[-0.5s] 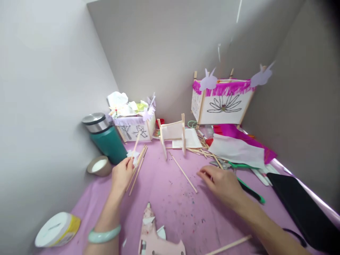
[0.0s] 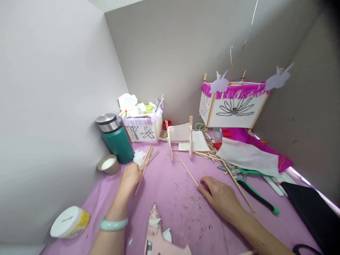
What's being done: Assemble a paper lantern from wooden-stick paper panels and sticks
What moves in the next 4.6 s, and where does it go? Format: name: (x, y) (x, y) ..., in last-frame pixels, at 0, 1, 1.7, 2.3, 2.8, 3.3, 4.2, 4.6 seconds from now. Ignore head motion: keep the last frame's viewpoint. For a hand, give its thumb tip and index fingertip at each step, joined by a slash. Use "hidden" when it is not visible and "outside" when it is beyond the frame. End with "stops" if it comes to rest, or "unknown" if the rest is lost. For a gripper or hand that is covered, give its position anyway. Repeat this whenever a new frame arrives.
wooden stick: (142, 167) (136, 154) (151, 152) (164, 153) (171, 161) (175, 157) (171, 157) (178, 152)
wooden stick: (144, 161) (139, 153) (149, 155) (167, 149) (172, 160) (177, 158) (173, 157) (179, 153)
small white paper scrap: (139, 157) (146, 164) (192, 175) (224, 149) stops
left hand: (140, 170)/(140, 171) (143, 164)/(141, 163) (157, 164)/(159, 159) (178, 170)/(181, 173) (178, 157)/(182, 152) (179, 151)/(182, 150) (173, 148)/(174, 147) (159, 147)/(159, 146)
right hand: (200, 186)/(203, 186) (203, 185)/(201, 186) (197, 166)/(202, 176) (174, 184)/(178, 189) (176, 182)/(177, 186) (177, 179)/(176, 184) (177, 182)/(176, 186) (206, 157)/(205, 157)

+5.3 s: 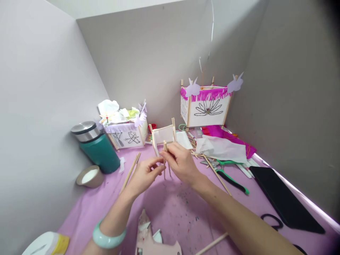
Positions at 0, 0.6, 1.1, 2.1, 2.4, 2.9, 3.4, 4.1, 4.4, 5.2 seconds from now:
wooden stick: (164, 163) (148, 154) (149, 147) (141, 164) (145, 157) (138, 166) (141, 161) (140, 164) (138, 164) (134, 169)
wooden stick: (168, 161) (190, 150) (183, 141) (187, 163) (190, 157) (187, 168) (185, 167) (194, 181) (195, 181) (204, 182)
three-panel paper and stick lantern frame: (163, 136) (164, 137) (162, 136) (156, 157) (163, 147) (161, 155) (162, 150) stops
left hand: (166, 165)/(168, 162) (156, 150)/(152, 147) (156, 145)/(156, 148) (151, 170)/(152, 173) (156, 161)/(155, 166) (149, 168)/(149, 175) (151, 165)/(150, 170) (150, 170)/(148, 174) (148, 171)/(146, 178) (147, 176)/(142, 175)
right hand: (161, 153)/(165, 161) (179, 149)/(179, 147) (173, 139)/(173, 138) (176, 154)/(178, 158) (180, 150)/(182, 154) (173, 161)/(175, 165) (170, 160)/(172, 162) (174, 174)/(177, 175) (177, 174)/(178, 174) (178, 177)/(185, 176)

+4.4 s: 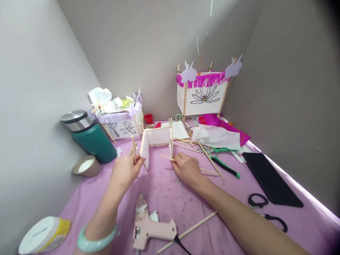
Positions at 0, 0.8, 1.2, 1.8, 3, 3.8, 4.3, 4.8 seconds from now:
wooden stick: (134, 152) (129, 157) (127, 161) (147, 151) (143, 147) (141, 152) stops
wooden stick: (189, 166) (197, 166) (192, 183) (189, 185) stops
left hand: (144, 158)/(142, 166) (143, 163)/(138, 163) (141, 165)/(141, 169) (136, 149)/(137, 145) (141, 148)/(146, 146) (142, 148)/(144, 148) (141, 149)/(143, 148) (143, 148)/(146, 148)
right hand: (173, 161)/(174, 161) (173, 164)/(180, 163) (169, 174)/(174, 175) (152, 165)/(150, 169) (150, 166)/(149, 170) (152, 170)/(150, 170) (221, 163)/(223, 163) unknown

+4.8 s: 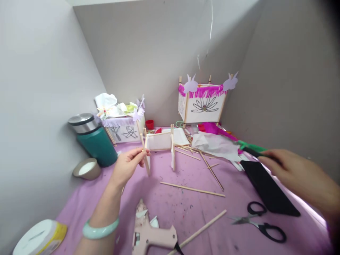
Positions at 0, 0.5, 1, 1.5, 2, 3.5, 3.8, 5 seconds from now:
green and black pruning shears: (218, 155) (218, 143) (200, 157) (199, 158) (193, 151) (175, 165) (198, 171) (198, 173)
magenta crepe paper: (218, 130) (218, 130) (218, 130) (218, 130) (218, 130) (218, 130) (218, 130) (230, 134)

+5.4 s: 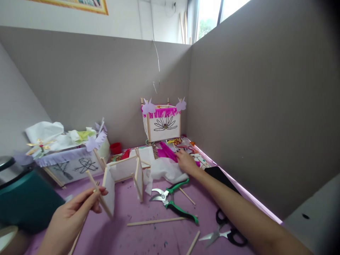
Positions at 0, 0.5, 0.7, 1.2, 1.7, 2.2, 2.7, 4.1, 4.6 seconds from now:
wooden stick: (99, 194) (100, 194) (100, 195) (99, 197) (94, 201) (94, 200) (99, 199) (133, 173) (141, 169)
magenta crepe paper: (170, 152) (179, 160) stops
black pipe-cleaner spider: hidden hidden (181, 148) (189, 139) (191, 95) (133, 135) (191, 136) (188, 127) (179, 127)
tangle of yellow strips and red string: (177, 142) (177, 142) (177, 142) (182, 142) (162, 118) (122, 170) (191, 160) (194, 162) (194, 162)
left hand: (100, 193)/(102, 198) (101, 193)/(104, 193) (101, 193)/(104, 191) (100, 190)/(108, 191) (95, 193)/(105, 194) (95, 192)/(103, 187) (100, 191)/(102, 185) (156, 152)/(152, 145) (182, 138)/(178, 139)
right hand: (178, 157)/(176, 157) (180, 151)/(181, 148) (180, 150)/(182, 147) (191, 139)/(188, 141) (204, 108)/(198, 97) (136, 136)/(131, 135) (189, 129)/(187, 132) (200, 117)/(197, 119) (188, 144)/(194, 138)

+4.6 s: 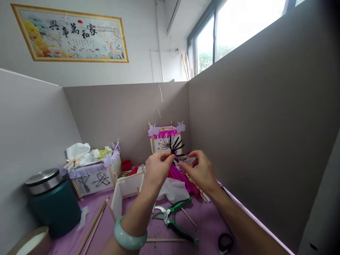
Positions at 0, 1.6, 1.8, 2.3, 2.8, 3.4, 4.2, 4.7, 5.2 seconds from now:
wooden stick: (142, 181) outside outside (101, 211) (107, 212) (126, 200) (112, 206) (111, 201) (111, 201)
left hand: (174, 156)/(172, 157) outside/(19, 246) (5, 230)/(28, 228) (97, 205)/(111, 197) (105, 203)/(116, 196) (100, 205)/(102, 197) (109, 205)/(113, 201) (108, 204)/(113, 197) (109, 202)/(113, 199)
right hand: (180, 161)/(186, 156) (112, 143)/(110, 133) (142, 205)/(138, 202) (155, 236)/(157, 239) (153, 231)/(155, 236) (123, 220)/(124, 228) (116, 222)/(116, 229) (116, 221)/(116, 232) (114, 224)/(116, 231)

